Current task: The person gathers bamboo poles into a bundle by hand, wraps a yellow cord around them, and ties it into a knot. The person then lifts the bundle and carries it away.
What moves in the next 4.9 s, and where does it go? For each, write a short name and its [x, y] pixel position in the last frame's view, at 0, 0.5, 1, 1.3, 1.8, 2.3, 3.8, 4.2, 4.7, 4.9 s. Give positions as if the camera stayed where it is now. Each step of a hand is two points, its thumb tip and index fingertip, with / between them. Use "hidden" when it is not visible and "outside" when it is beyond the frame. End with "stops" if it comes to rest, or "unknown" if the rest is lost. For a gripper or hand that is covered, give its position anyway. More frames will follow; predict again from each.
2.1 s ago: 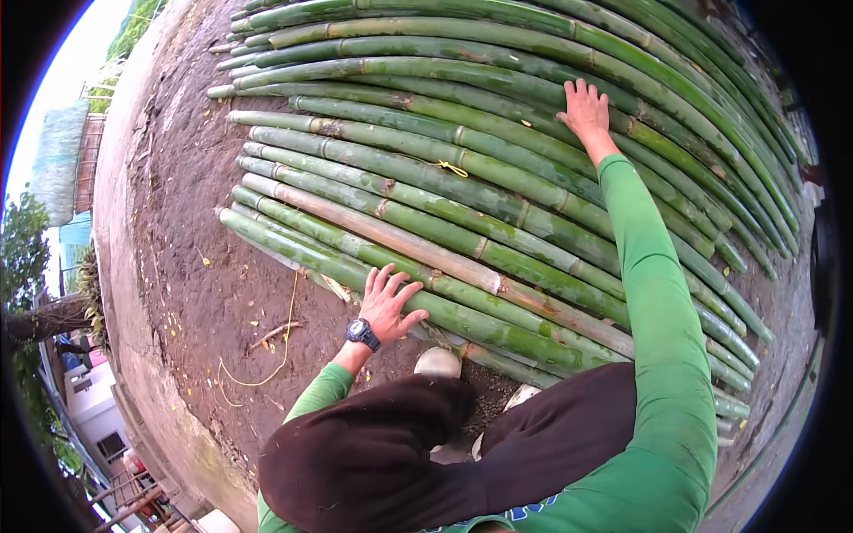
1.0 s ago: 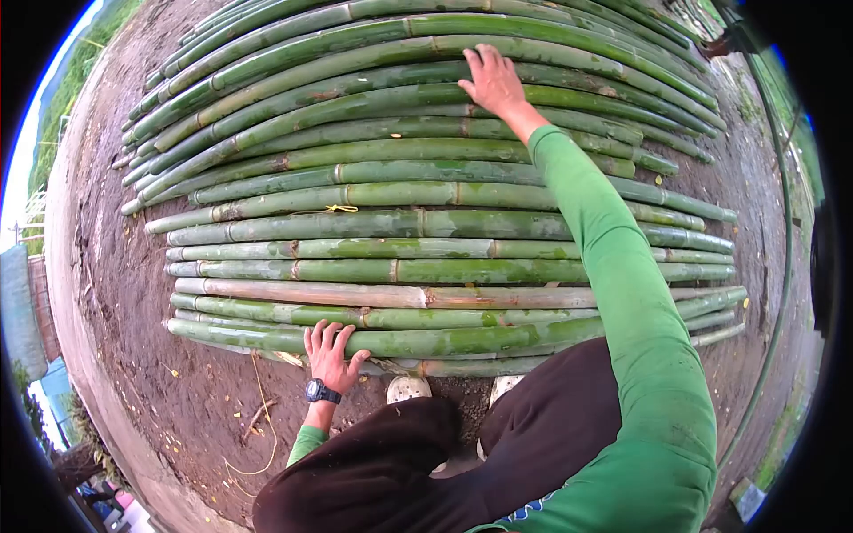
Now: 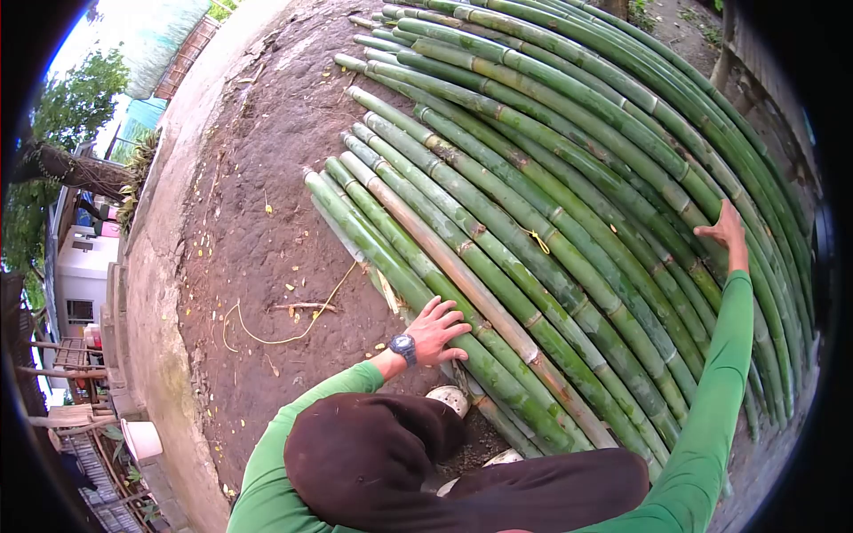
glossy bright green bamboo pole: [646, 139] [573, 255] [514, 315] [532, 355] [497, 338] stops
pale green bamboo pole: [606, 136] [606, 136] [606, 136] [606, 136] [619, 216] [538, 308] [528, 328] stops
dark green mottled bamboo pole: [580, 137] [580, 137] [580, 137] [580, 137] [580, 137] [580, 137] [611, 185] [556, 296] [550, 312] [550, 312]
olive green bamboo pole: [560, 147] [560, 147] [560, 147] [560, 147] [560, 147] [560, 147] [560, 147] [560, 147] [560, 147] [625, 190]
left hand: [467, 353]/[469, 324] [464, 353]/[462, 316] [495, 333]/[500, 297] [515, 339]/[514, 310] [508, 342]/[508, 315] [497, 344]/[502, 316] [528, 335]/[531, 302] [525, 340]/[527, 306] [547, 331]/[558, 293] [546, 329]/[555, 290]
right hand: [700, 230]/[725, 193] [640, 339]/[658, 316] [573, 425]/[601, 404] [620, 404]/[637, 380] [684, 288]/[696, 260] [609, 401]/[631, 366] [665, 271]/[683, 248] [612, 396]/[636, 362] [656, 293]/[666, 278] [671, 250]/[681, 217]

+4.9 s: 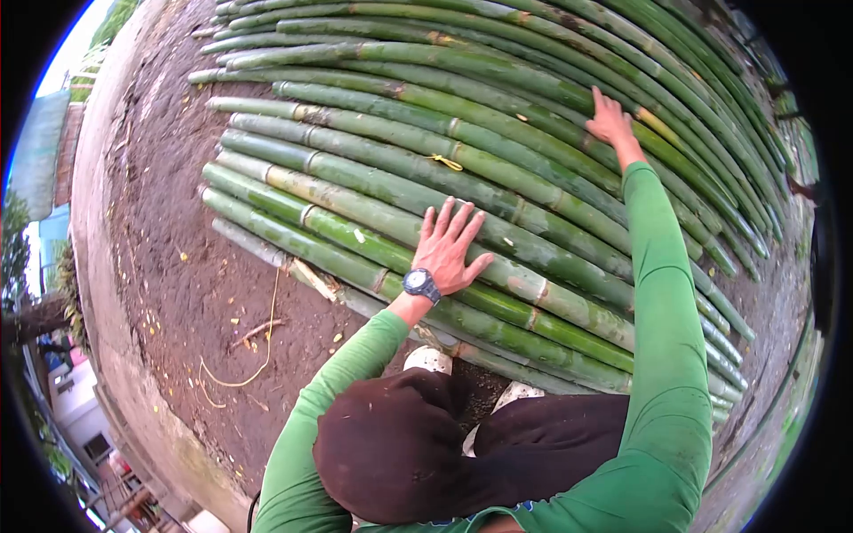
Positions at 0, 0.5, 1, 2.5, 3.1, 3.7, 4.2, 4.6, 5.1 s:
olive green bamboo pole: [520, 75] [479, 106] [524, 222] [514, 202] [514, 202] [514, 202] [514, 202] hidden hidden
short gray-green bamboo pole: [453, 85] [453, 85] [453, 85] [453, 85] [501, 70] [469, 86] [492, 262] [491, 281] [474, 292]
left hand: [488, 252]/[480, 208] [487, 253]/[478, 208] [488, 251]/[483, 209] [494, 217]/[485, 174] [495, 216]/[488, 176] [491, 215]/[483, 176] [420, 203]/[423, 146] [521, 308]/[536, 275] [518, 324]/[535, 289]
right hand: [596, 120]/[595, 83] [598, 173]/[601, 138] [633, 282]/[637, 248] [576, 126]/[601, 110] [594, 133]/[622, 123] [615, 186]/[620, 157] [667, 363]/[679, 338] [687, 408]/[699, 390] [628, 248]/[636, 212]

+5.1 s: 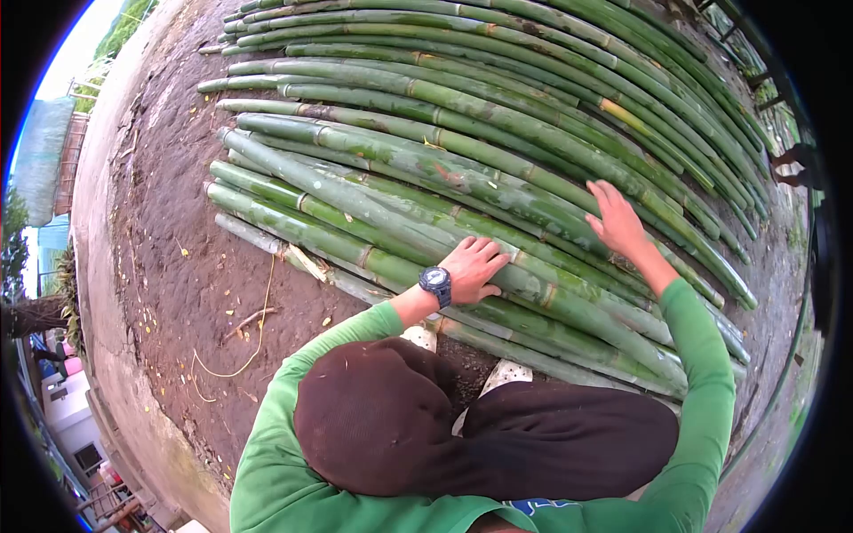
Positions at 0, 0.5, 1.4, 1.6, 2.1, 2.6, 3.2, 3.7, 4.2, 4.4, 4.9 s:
short gray-green bamboo pole: [446, 247] [425, 240] [425, 240] [425, 240] [425, 240] [425, 240] [425, 240] hidden hidden hidden hidden
long blotchy green bamboo pole: [533, 129] [468, 105] [472, 211] [484, 211] [477, 200] [464, 187] [425, 168] hidden hidden hidden hidden
yellow cord: [261, 326] [261, 326] [261, 326] [261, 326] [262, 329] [264, 323] [336, 189] [350, 191] [305, 225] [286, 240] [240, 282]
left hand: [494, 289]/[507, 252] [426, 257]/[427, 212] [431, 191]/[414, 167] [422, 163]/[413, 156] [425, 134]/[424, 134] [399, 111]/[398, 111] [328, 193]/[327, 188] [298, 235]/[290, 227] unknown
right hand: [595, 214]/[598, 179] [597, 179]/[597, 148] [613, 280]/[610, 241] [606, 280]/[607, 240] [609, 276]/[612, 229] [607, 273]/[612, 227] [409, 177]/[398, 142] [331, 198]/[325, 193] unknown

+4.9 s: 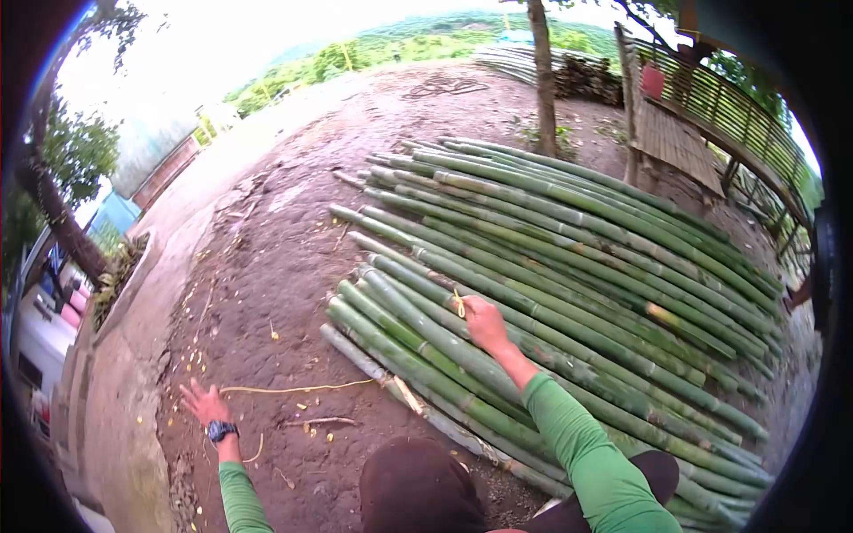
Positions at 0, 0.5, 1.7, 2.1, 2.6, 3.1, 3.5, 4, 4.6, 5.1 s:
yellow cord: [340, 385] [338, 370] [445, 281] [443, 281] [445, 277] [432, 300] [415, 300] [412, 355] [381, 367] [300, 311]
left hand: [214, 391]/[213, 388] [297, 346]/[305, 340] [454, 312]/[442, 321] [448, 314]/[434, 329] [451, 315]/[439, 330] [451, 308]/[447, 288] [430, 295]/[429, 291] [311, 251]/[318, 255] outside [127, 420]/[146, 439]
right hand: [461, 302]/[456, 299] [451, 286]/[447, 281] [474, 271]/[473, 265] [472, 278]/[471, 267] [479, 277]/[481, 266] [457, 303]/[455, 287] [443, 302]/[441, 290] [363, 318]/[363, 272] [363, 393]/[367, 414] [294, 304]/[299, 329]

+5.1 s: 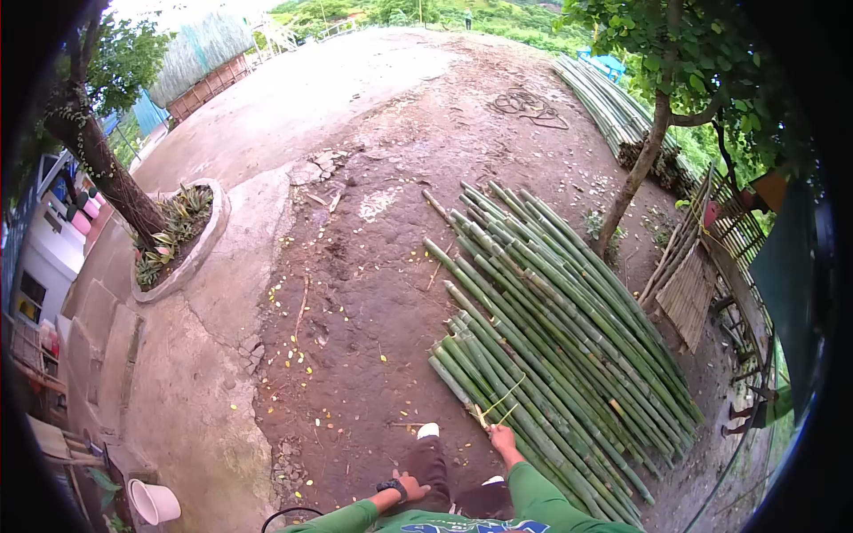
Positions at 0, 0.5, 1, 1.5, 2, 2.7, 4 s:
yellow cord: [484, 416] [494, 419] [513, 418] [499, 407] [490, 393] hidden [506, 392]
left hand: [431, 485]/[409, 483] [429, 395]/[459, 402] [424, 417]/[409, 423] [475, 386]/[469, 388] [241, 232]/[327, 238] [464, 233]/[534, 283] [590, 270]/[577, 327]
right hand: [492, 421]/[488, 427] [500, 421]/[497, 426] [510, 435]/[507, 438] [505, 407]/[499, 412] [493, 402]/[489, 407] [492, 418]/[487, 418] [512, 405]/[504, 408]

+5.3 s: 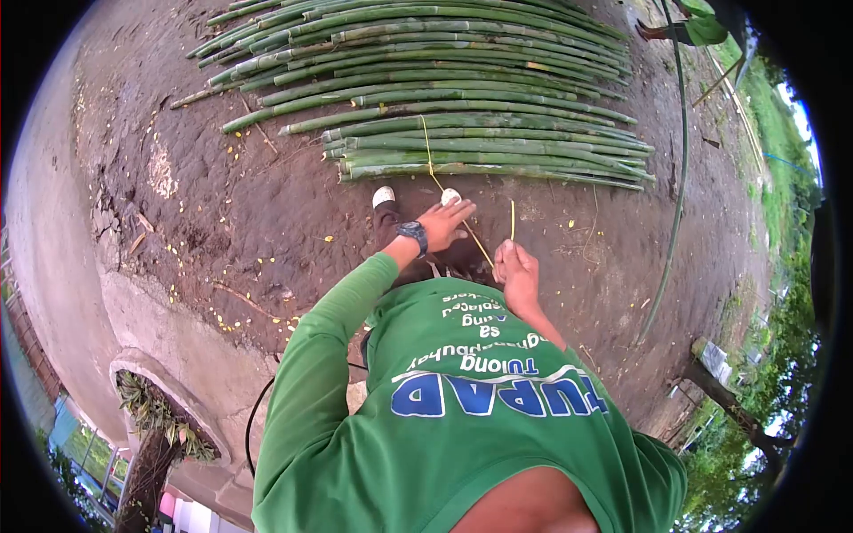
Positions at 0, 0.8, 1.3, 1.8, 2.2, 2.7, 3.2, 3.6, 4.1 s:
yellow cord: [440, 187] [515, 202] [496, 164] [454, 125] [515, 161] [447, 190] [430, 210] [413, 197] [416, 185]
bundle of green bamboo poles: [486, 149] [499, 142] [535, 162] [512, 154] [507, 147] [478, 140] [431, 132] [414, 124] [407, 126]
left hand: [461, 229]/[467, 204] [504, 208]/[506, 208] [482, 191]/[475, 204] [464, 118]/[462, 135] [510, 159]/[504, 175] [424, 152]/[416, 158] [417, 164]/[415, 167] stops
right hand: [507, 237]/[496, 257] [642, 229]/[618, 225] [457, 214]/[453, 196] [439, 165]/[437, 167] [471, 185]/[461, 192] [489, 228]/[481, 229] [464, 286]/[458, 285] [421, 214]/[411, 213] [425, 187]/[425, 187]

